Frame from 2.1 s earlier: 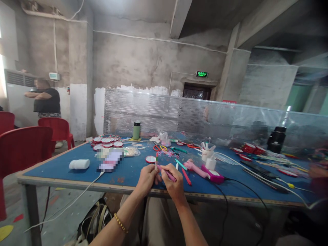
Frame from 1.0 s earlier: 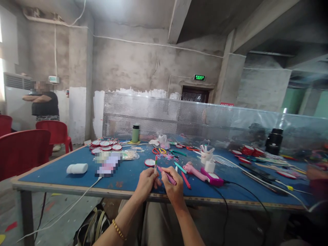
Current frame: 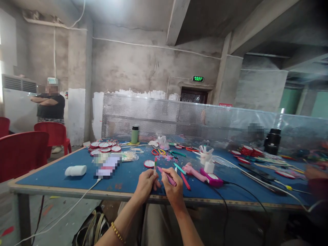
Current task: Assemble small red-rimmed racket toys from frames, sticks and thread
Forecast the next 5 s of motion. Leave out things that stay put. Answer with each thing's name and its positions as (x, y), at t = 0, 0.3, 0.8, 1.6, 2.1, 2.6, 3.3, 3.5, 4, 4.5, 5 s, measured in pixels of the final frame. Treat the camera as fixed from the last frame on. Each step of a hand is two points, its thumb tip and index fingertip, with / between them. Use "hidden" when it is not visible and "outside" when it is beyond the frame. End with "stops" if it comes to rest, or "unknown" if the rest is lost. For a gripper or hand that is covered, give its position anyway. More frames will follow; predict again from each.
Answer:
pinkish-purple marker: (167, 176) (167, 176) (167, 176) (164, 178) (166, 177) (164, 177) (164, 176) (165, 176) (164, 176) (166, 177) (184, 185)
right hand: (163, 173)/(160, 173) (164, 172)/(161, 173) (164, 173)/(161, 174) (162, 174)/(158, 176) (162, 174)/(158, 174) (161, 173)/(158, 174) (161, 173)/(158, 173) (162, 173)/(158, 173) (162, 173)/(159, 173) (162, 173)/(159, 173) (179, 178)/(176, 179)

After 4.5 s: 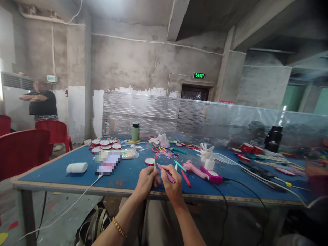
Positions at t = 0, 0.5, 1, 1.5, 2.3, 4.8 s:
wooden craft stick with red and green stripes: (155, 163) (154, 165) (160, 166) (161, 167) (167, 170) (167, 176)
pinkish-purple marker: (167, 174) (183, 183) (208, 197) (194, 182) (188, 147) (136, 143)
left hand: (159, 171)/(158, 175) (159, 170)/(158, 173) (163, 173)/(160, 179) (166, 175)/(162, 175) (169, 177)/(167, 177) unknown
right hand: (162, 170)/(159, 170) (180, 175)/(176, 176) (217, 197)/(207, 190) (197, 181)/(192, 180) (192, 147)/(189, 147) (196, 168)/(197, 171)

